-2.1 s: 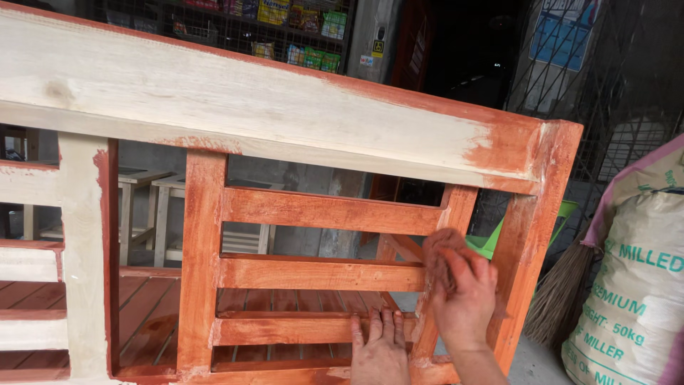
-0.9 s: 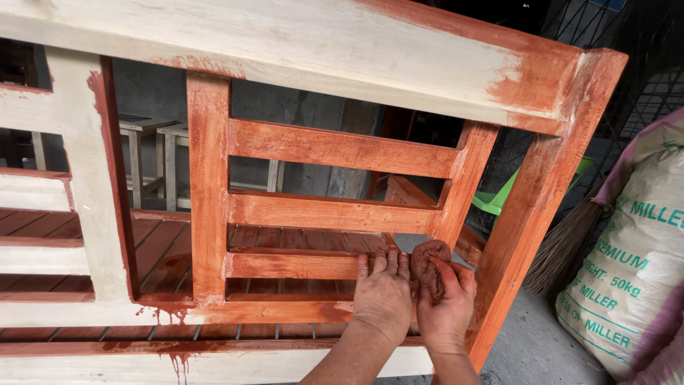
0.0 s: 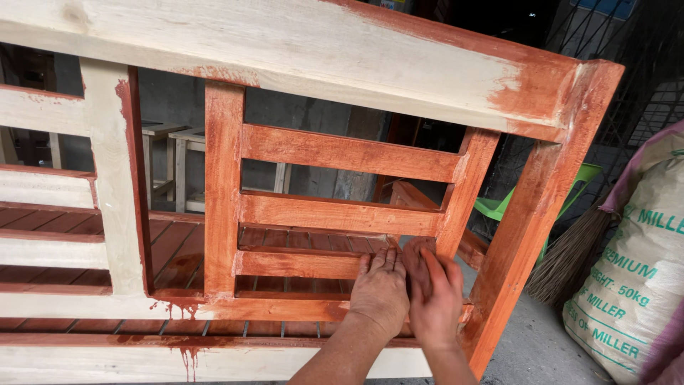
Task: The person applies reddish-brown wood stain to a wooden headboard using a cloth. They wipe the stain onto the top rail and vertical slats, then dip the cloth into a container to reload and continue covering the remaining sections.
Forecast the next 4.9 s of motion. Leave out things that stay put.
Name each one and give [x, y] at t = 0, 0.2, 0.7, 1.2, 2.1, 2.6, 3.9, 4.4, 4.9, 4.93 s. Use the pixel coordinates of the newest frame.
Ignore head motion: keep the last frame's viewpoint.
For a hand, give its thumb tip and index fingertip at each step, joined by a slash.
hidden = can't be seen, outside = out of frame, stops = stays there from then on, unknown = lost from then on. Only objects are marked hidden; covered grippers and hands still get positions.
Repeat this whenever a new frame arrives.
reddish-brown stained cloth: [418, 263] [418, 259] [422, 258] [436, 296] [461, 272] [425, 248] [246, 176] [223, 229] [205, 277] [207, 272]
left hand: [401, 286]/[396, 252] [398, 283]/[395, 260] [400, 277]/[394, 244] [417, 293]/[413, 252] [428, 306]/[439, 247] [390, 289]/[387, 238] [182, 242]/[200, 228] [138, 243]/[158, 229] [146, 239]/[159, 232] [154, 244]/[167, 236]
right hand: [419, 276]/[427, 252] [418, 270]/[425, 247] [421, 268]/[430, 245] [441, 282]/[459, 270] [466, 271]/[485, 258] [420, 254]/[433, 232] [249, 182]/[257, 159] [231, 264]/[220, 218] [130, 318]/[131, 286] [127, 315]/[133, 281]

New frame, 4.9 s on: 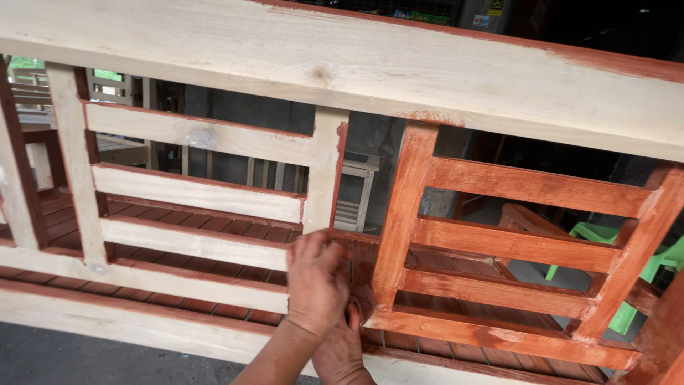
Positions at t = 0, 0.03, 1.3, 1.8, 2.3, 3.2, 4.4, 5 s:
reddish-brown stained cloth: [358, 296] [360, 292] [587, 365] [572, 360] [577, 286] [594, 117] [521, 96] outside
left hand: [333, 262]/[344, 257] [340, 266]/[351, 261] [452, 324]/[470, 317] [441, 321]/[457, 311] [452, 290]/[469, 249] [447, 149]/[459, 114] [435, 151]/[446, 109] [454, 141]/[450, 107]
right hand: [301, 327]/[301, 299] [300, 324]/[303, 295] [577, 374]/[598, 349] [564, 351]/[594, 349] [561, 282]/[594, 271] [580, 137]/[593, 102] [513, 128]/[495, 79] [673, 138]/outside

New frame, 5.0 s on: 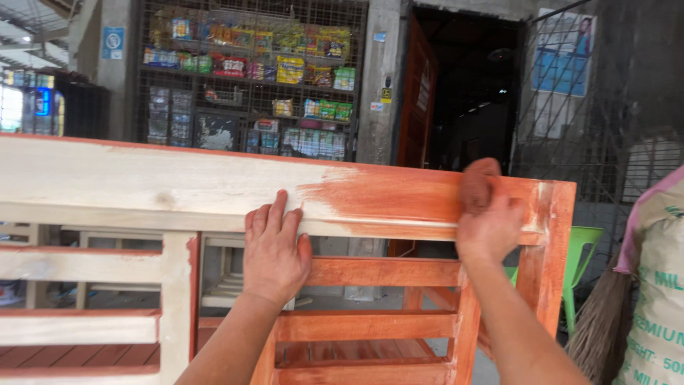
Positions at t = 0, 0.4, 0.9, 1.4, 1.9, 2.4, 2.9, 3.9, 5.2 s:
reddish-brown stained cloth: [480, 186] [327, 202] [501, 187] [402, 188] [424, 207] [470, 197] [479, 202] [534, 174] [572, 166]
left hand: [303, 237]/[297, 209] [293, 238]/[294, 216] [315, 227]/[317, 216] [316, 232]/[320, 220] [368, 227]/[369, 208] [374, 225]/[369, 202] stops
right hand: [474, 216]/[493, 180] [344, 225]/[333, 180] [494, 210]/[523, 189] [402, 219]/[419, 179] [423, 233]/[445, 194] [462, 225]/[488, 194] [477, 222]/[497, 196] [524, 195]/[554, 171] [562, 186]/[579, 162]

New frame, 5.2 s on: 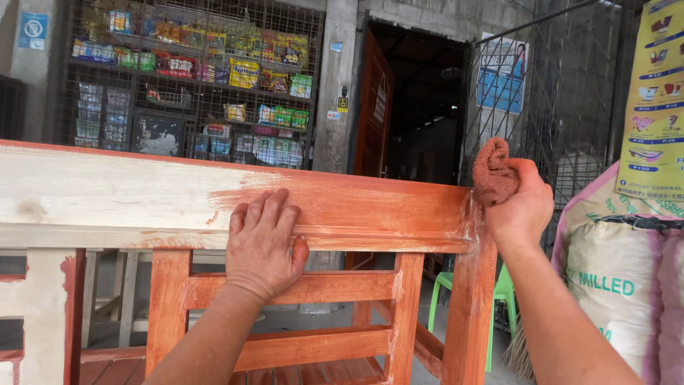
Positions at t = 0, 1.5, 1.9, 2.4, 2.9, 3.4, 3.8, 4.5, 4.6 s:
reddish-brown stained cloth: [494, 172] [464, 200] [458, 209] [305, 225] [446, 236] [390, 232] [263, 223] [30, 214] [50, 218]
left hand: [299, 239]/[293, 210] [298, 244]/[291, 214] [300, 243]/[293, 215] [263, 228]/[269, 214] [247, 248]/[252, 232] [247, 245]/[254, 226] [170, 256]/[181, 225] outside outside
right hand: [486, 192]/[499, 168] [470, 212]/[481, 186] [450, 239]/[469, 202] [300, 246]/[306, 206] [433, 254]/[437, 219] [377, 262]/[386, 215] [245, 256]/[253, 205] [12, 252]/[0, 197] [58, 260]/[34, 207]

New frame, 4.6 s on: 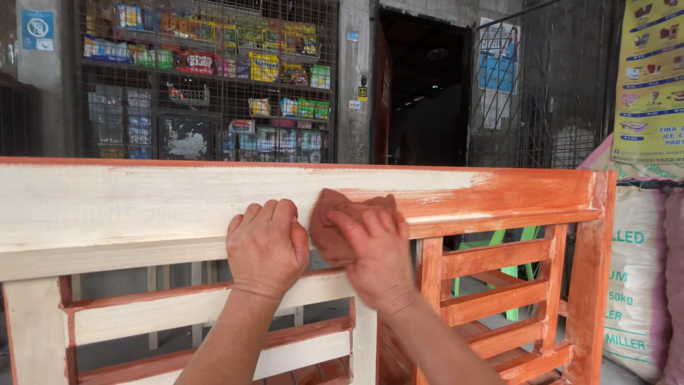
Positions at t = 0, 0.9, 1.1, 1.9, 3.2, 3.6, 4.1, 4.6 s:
reddish-brown stained cloth: [342, 222] [343, 219] [424, 215] [353, 223] [375, 207] [400, 205] [483, 198] [358, 202]
left hand: [294, 224]/[291, 221] [297, 207]/[294, 185] [315, 202]/[305, 164] [316, 198]/[314, 190] [315, 200]/[311, 191] [311, 203]/[308, 195] [319, 205]/[314, 198] [315, 203]/[316, 188]
right hand: [350, 255]/[334, 215] [352, 234]/[337, 205] [431, 227]/[422, 208] [354, 242]/[343, 206] [361, 230]/[378, 182] [409, 224]/[413, 208] [478, 219]/[503, 194] [348, 226]/[358, 198]

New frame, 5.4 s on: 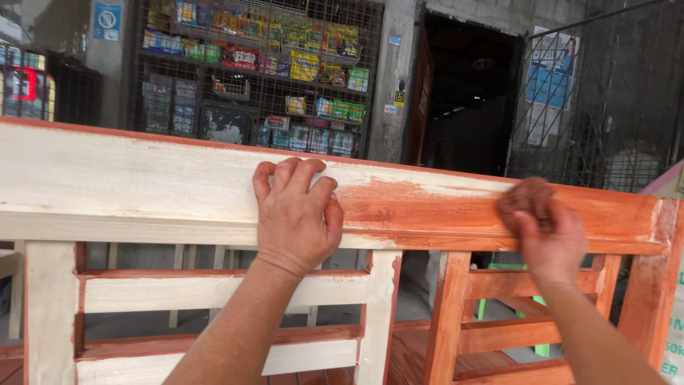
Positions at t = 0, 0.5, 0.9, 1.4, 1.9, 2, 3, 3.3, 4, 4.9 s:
reddish-brown stained cloth: [526, 205] [397, 175] [425, 177] [428, 165] [415, 181] [443, 182] [360, 203] [491, 212] [345, 193] [387, 191]
left hand: [331, 202]/[332, 187] [332, 205]/[335, 186] [318, 201]/[323, 178] [325, 204]/[327, 167] [311, 197]/[317, 160] [312, 197]/[318, 161] [304, 200]/[313, 171] [298, 202]/[311, 177] [318, 200]/[322, 174] [397, 196]/[393, 155]
right hand: [517, 211]/[546, 199] [396, 180]/[412, 162] [415, 199]/[439, 177] [415, 182]/[436, 165] [413, 207]/[427, 181] [440, 207]/[458, 183] [375, 234]/[366, 207] [499, 236]/[496, 211] [337, 231]/[328, 197] [368, 216]/[366, 192]

